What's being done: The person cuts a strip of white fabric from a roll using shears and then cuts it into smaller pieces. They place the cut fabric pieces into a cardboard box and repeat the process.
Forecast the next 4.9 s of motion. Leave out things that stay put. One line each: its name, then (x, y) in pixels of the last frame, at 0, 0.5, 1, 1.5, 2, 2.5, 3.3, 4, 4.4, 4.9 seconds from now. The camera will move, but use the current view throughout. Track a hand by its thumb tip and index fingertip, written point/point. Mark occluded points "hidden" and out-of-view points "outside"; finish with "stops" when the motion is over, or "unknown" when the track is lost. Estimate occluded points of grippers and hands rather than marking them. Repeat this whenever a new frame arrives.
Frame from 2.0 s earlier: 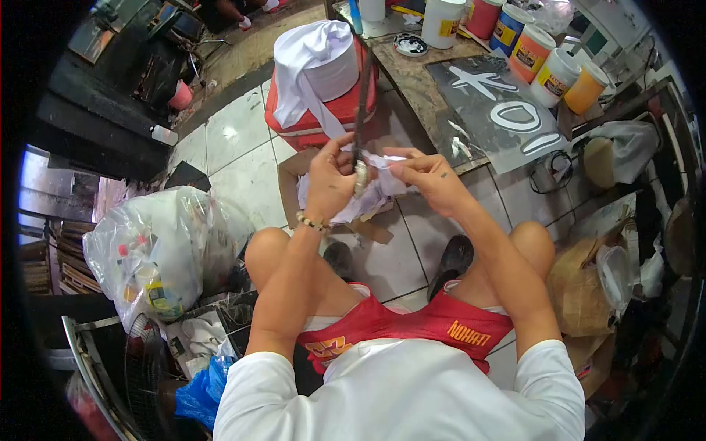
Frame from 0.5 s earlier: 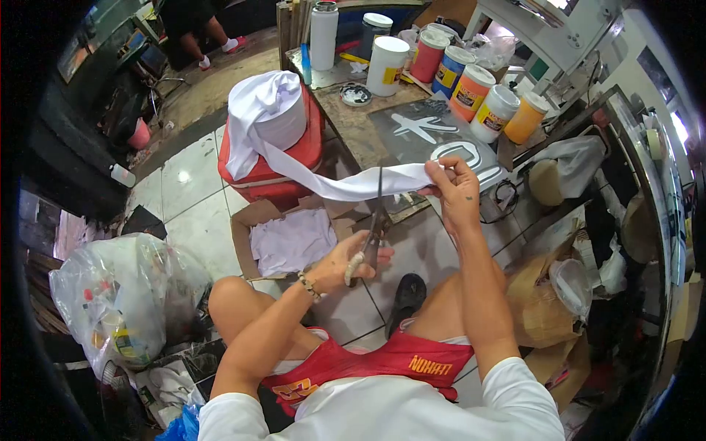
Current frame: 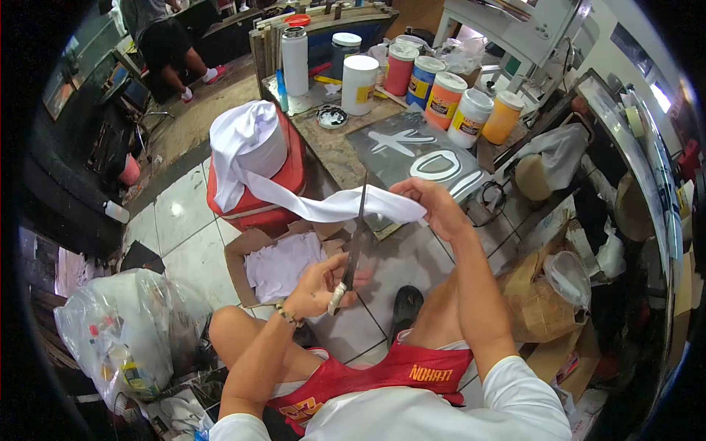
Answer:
large metal shears: (354, 251) (361, 260) (360, 259) (358, 254) (350, 252) (309, 218) (248, 215) (366, 268) (345, 248) (355, 253)
long white fabric strip: (331, 207) (331, 210) (320, 218) (315, 210) (308, 217) (288, 208) (318, 207) (326, 183) (327, 200) (328, 198)
left hand: (348, 270)/(360, 255) (360, 301)/(367, 262) (358, 311)/(367, 261) (356, 296)/(363, 257) (343, 271)/(358, 254) (337, 257)/(316, 225) (244, 249)/(238, 221) (360, 309)/(369, 267) (351, 287)/(353, 243) (355, 299)/(358, 260)
right hand: (413, 181)/(398, 183) (387, 213)/(377, 206) (380, 218)/(358, 203) (374, 218)/(358, 208) (368, 232)/(354, 228) (339, 246)/(334, 243) (367, 212)/(369, 179) (411, 182)/(412, 173) (413, 212)/(412, 207) (400, 195)/(390, 192)

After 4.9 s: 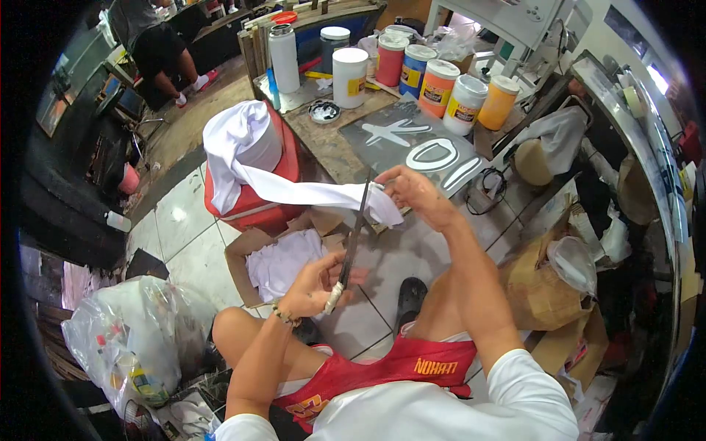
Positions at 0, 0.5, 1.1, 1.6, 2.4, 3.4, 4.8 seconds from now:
large metal shears: (352, 248) (355, 253) (352, 253) (353, 247) (351, 249) (268, 198) (347, 236)
long white fabric strip: (320, 194) (320, 199) (302, 205) (307, 200) (307, 206) (282, 210) (328, 188)
left hand: (353, 294)/(355, 254) (356, 298)/(362, 250) (353, 295)/(359, 253) (350, 286)/(357, 255) (352, 290)/(355, 251) (281, 241)/(264, 212) (356, 276)/(352, 237)
right hand: (392, 187)/(383, 183) (372, 213)/(370, 212) (361, 217)/(349, 210) (366, 218)/(351, 210) (361, 222)/(347, 220) (327, 233)/(322, 199) (395, 178)/(398, 162)

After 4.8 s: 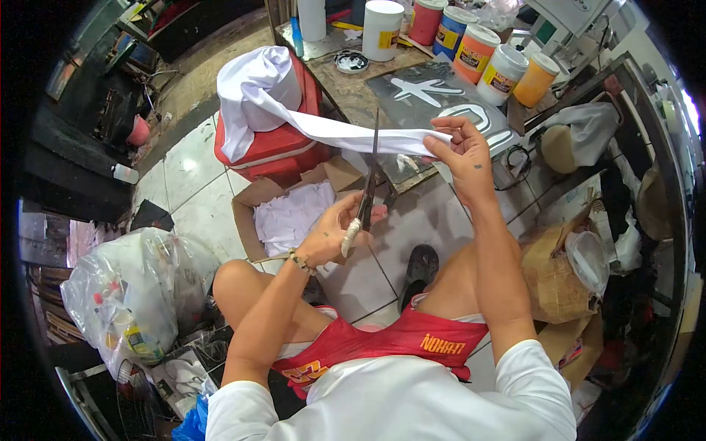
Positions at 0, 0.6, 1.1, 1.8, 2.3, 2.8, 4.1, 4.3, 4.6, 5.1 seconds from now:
large metal shears: (368, 193) (370, 200) (379, 206) (381, 209) (374, 205) (374, 202) (247, 168) (247, 162) (317, 190) (384, 223)
long white fabric strip: (353, 137) (358, 136) (361, 141) (345, 148) (344, 151) (341, 156) (334, 148) (340, 149) (347, 138) (352, 132)
left hand: (374, 238)/(373, 195) (369, 245)/(373, 206) (373, 253)/(380, 218) (374, 260)/(385, 217) (375, 258)/(381, 207) (374, 256)/(377, 207) (244, 200)/(238, 187) (249, 198)/(241, 187) (332, 218)/(323, 174) (379, 259)/(388, 230)
right hand: (430, 135)/(435, 118) (429, 145)/(422, 131) (410, 154)/(406, 153) (404, 160)/(389, 153) (394, 172)/(371, 160) (391, 176)/(372, 165) (391, 157)/(397, 122) (395, 153)/(399, 124) (417, 131)/(417, 126) (435, 121)/(437, 114)

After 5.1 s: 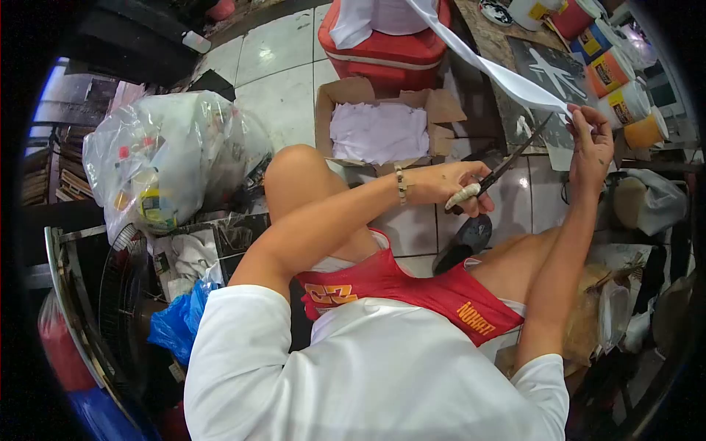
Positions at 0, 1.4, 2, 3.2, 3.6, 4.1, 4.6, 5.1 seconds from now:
large metal shears: (496, 174) (498, 160) (505, 156) (497, 142) (473, 108) (430, 58) (384, 50) (445, 77)
long white fabric strip: (496, 73) (509, 85) (518, 73) (504, 68) (495, 79) (474, 76) (483, 74) (462, 84)
left hand: (479, 207)/(492, 184) (479, 205)/(499, 160) (483, 210)/(508, 164) (481, 192)/(493, 154) (488, 155)/(480, 110) (415, 103)/(414, 70) (377, 90)/(373, 65) (457, 114)/(445, 85)
right hand: (579, 110)/(581, 105) (545, 134)/(537, 137) (555, 127)/(537, 101) (529, 129)/(515, 103) (505, 133)/(498, 115) (481, 119)/(483, 96) (503, 116)/(502, 110) (461, 149)/(467, 149)

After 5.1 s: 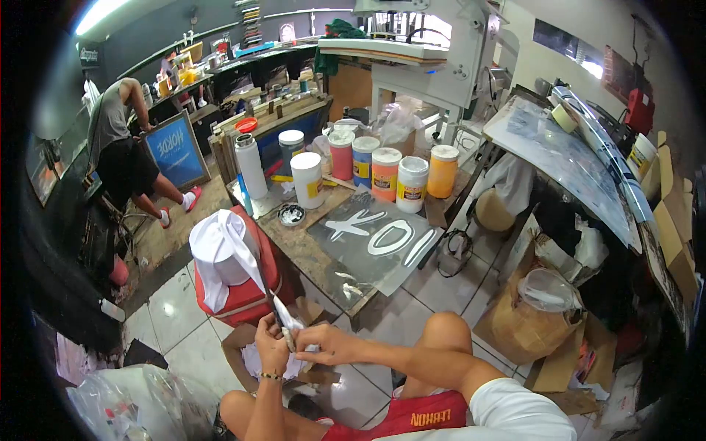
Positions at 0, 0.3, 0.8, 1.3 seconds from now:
long white fabric strip: (281, 311) (263, 287) (271, 281) (267, 279)
right hand: (300, 351)/(305, 348) (397, 367)/(373, 372) (526, 349)/(488, 358) (358, 349)/(374, 354)

